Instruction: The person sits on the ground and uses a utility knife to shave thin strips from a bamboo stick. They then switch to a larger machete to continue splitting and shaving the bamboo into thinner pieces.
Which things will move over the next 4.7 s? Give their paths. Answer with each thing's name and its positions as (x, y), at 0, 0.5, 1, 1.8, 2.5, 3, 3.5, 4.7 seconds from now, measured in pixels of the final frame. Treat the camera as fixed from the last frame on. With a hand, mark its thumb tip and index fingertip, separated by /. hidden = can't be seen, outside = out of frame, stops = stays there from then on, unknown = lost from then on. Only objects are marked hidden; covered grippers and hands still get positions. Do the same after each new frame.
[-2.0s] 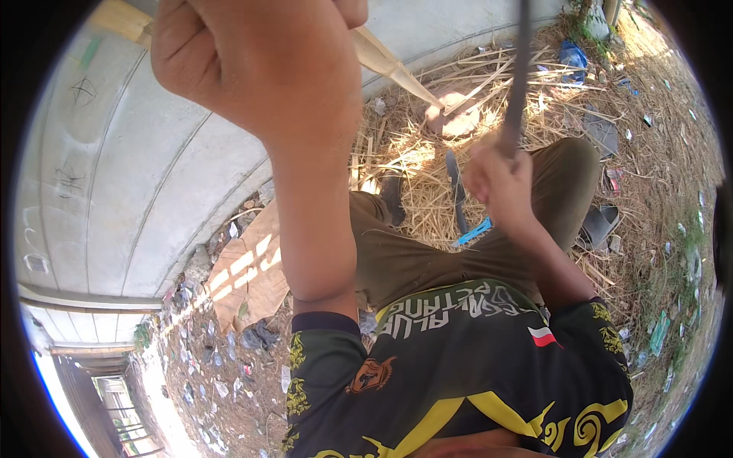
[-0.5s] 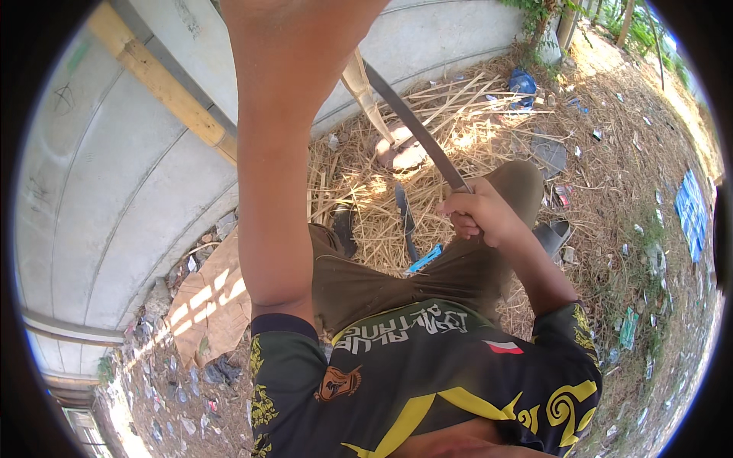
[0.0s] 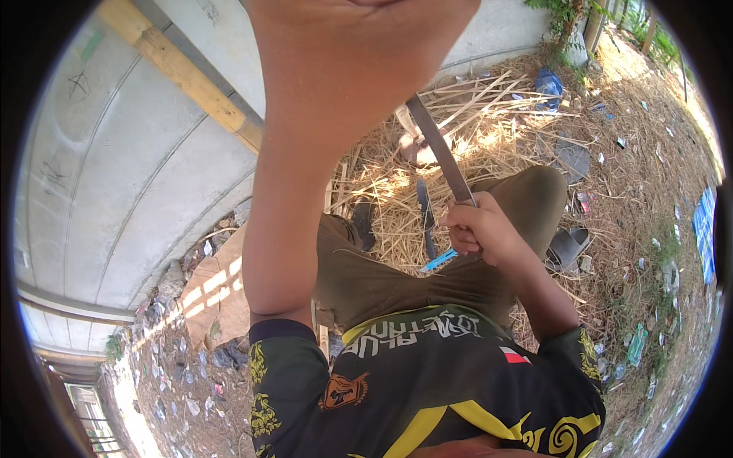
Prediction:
dark long-bladed machete: (441, 153) (430, 183) (550, 139) (463, 70) (556, 60) (426, 138) (399, 125) (594, 62)
long split bamboo stick: (404, 118) (382, 105) (361, 94) (314, 44) (307, 91) (306, 126) (339, 53) (369, 14)
left hand: outside/(362, 31) outside/(371, 32) outside/(319, 8) outside outside/(231, 51) (265, 62)/(204, 139) outside outside
right hand: (452, 208)/(473, 216) (543, 154)/(546, 178) (592, 156)/(589, 182) (465, 147)/(482, 157) (529, 140)/(548, 161) (446, 221)/(460, 236) (419, 197)/(430, 207) (505, 79)/(521, 112)

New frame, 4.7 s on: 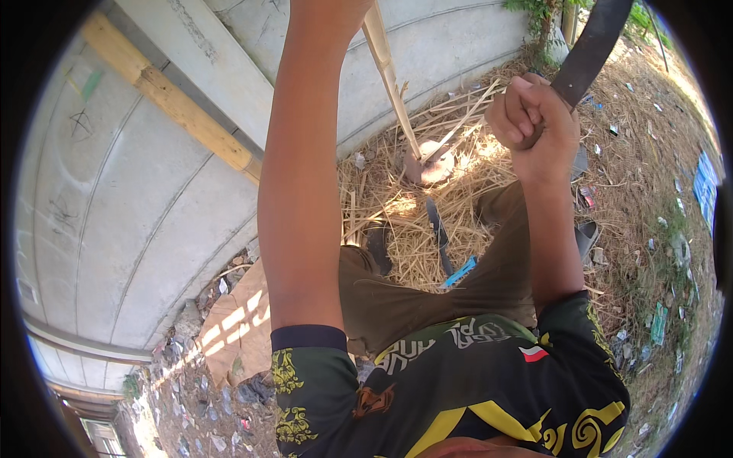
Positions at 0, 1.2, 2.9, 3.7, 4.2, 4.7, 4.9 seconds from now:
dark long-bladed machete: (584, 63) (427, 126) (447, 86) (406, 110) (402, 116) (393, 139) (397, 148)
long split bamboo stick: (377, 40) (392, 29) (390, 51) (404, 53) (394, 47) (329, 70) (315, 77)
thin bamboo strip with a bent tip: hidden hidden (411, 89) (422, 81) (423, 79) (412, 95) (409, 99)
right hand: (507, 91)/(525, 121) (427, 171)/(441, 176) (412, 141)/(420, 158) (409, 152)/(416, 166) (404, 169)/(414, 178) (395, 181)/(397, 188) (393, 178)/(394, 186)

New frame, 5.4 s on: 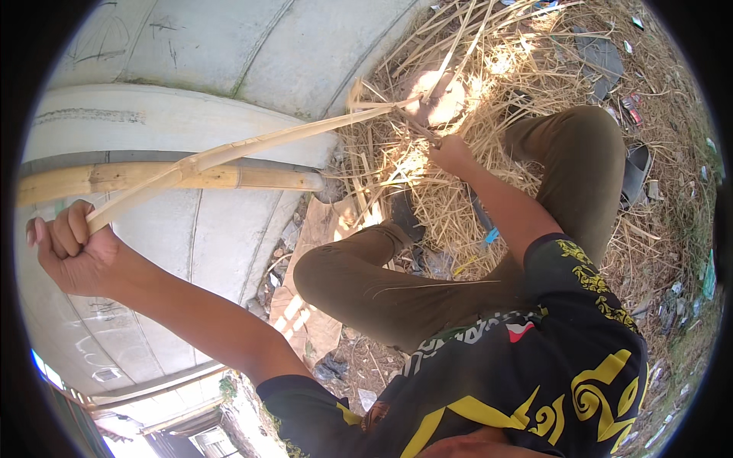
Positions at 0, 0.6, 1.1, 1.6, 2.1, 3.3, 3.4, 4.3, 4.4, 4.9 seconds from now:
dark long-bladed machete: (415, 124) (302, 142) (396, 133) (368, 132) (338, 133) (337, 175) (346, 168) (344, 101) (394, 69) (361, 116)
long split bamboo stick: (223, 153) (216, 188) (218, 193) (241, 220) (213, 243) (210, 325) (214, 313) (208, 276) (212, 276) (166, 307)
thin bamboo strip with a bent tip: (372, 105) (321, 118) (317, 106) (325, 133) (280, 147) (194, 300) (196, 290) (526, 159) (546, 141) (633, 247)
left hand: (46, 223)/(47, 248) (64, 285)/(66, 310) (87, 272)/(89, 276) (284, 202)/(236, 210) (189, 225)/(229, 233) (142, 383)/(168, 398) (143, 377)/(169, 395) (136, 329)/(168, 342) (143, 333)/(175, 346) (83, 347)/(123, 365)
right hand: (427, 151)/(434, 152) (368, 161)/(375, 157) (397, 151)/(401, 158) (394, 156)/(399, 161) (369, 173)/(376, 176) (378, 193)/(386, 185) (390, 184)/(398, 177) (356, 129)/(376, 132) (377, 81)/(396, 94) (389, 176)/(389, 138)

